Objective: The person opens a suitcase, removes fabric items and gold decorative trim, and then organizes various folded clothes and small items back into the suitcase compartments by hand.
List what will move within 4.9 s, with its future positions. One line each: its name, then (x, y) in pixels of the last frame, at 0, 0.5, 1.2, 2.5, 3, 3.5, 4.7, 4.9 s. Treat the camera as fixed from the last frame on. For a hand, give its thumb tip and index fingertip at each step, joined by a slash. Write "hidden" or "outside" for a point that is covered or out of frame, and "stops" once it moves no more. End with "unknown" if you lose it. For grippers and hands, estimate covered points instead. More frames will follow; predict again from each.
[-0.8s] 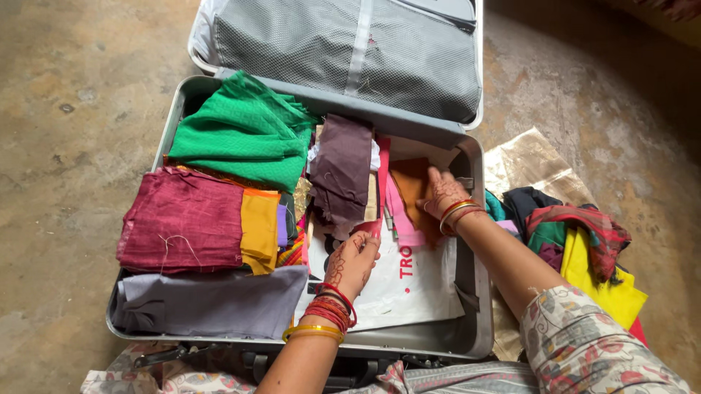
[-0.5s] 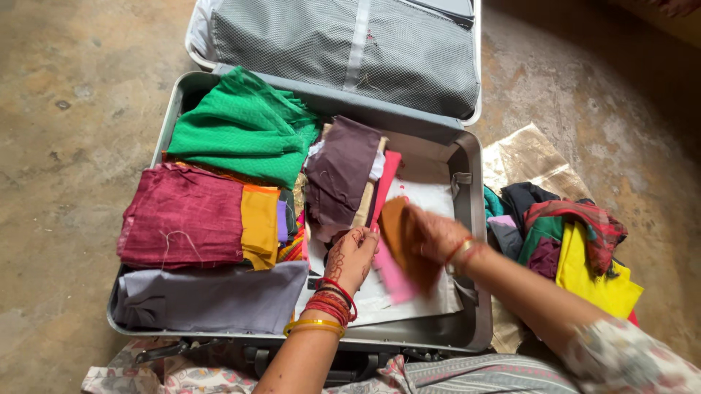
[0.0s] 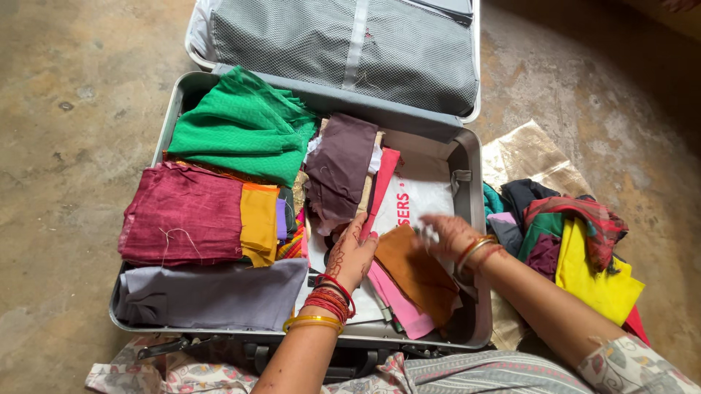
brown fabric piece: (417, 271) (417, 271) (430, 219) (426, 185) hidden hidden hidden hidden
pink fabric piece: (403, 304) (403, 304) (403, 304) (402, 283) (420, 181) (419, 186) (424, 200) (424, 200)
multicolored striped fabric: hidden hidden hidden (401, 283) (401, 283) (401, 283) (415, 224) (434, 180)
left hand: (375, 236)/(363, 215) (375, 240)/(367, 218) (370, 231)/(367, 222) (373, 233)/(372, 232) (358, 213)/(365, 224) (358, 214)/(366, 225) (352, 209)/(358, 218) (351, 211)/(358, 216)
right hand: (418, 244)/(419, 223) (403, 216)/(401, 205) (445, 201)/(445, 170) (411, 262)/(414, 251) (448, 179)/(440, 152) (430, 203)/(419, 184) (429, 220)/(419, 203) (455, 185)/(449, 166)

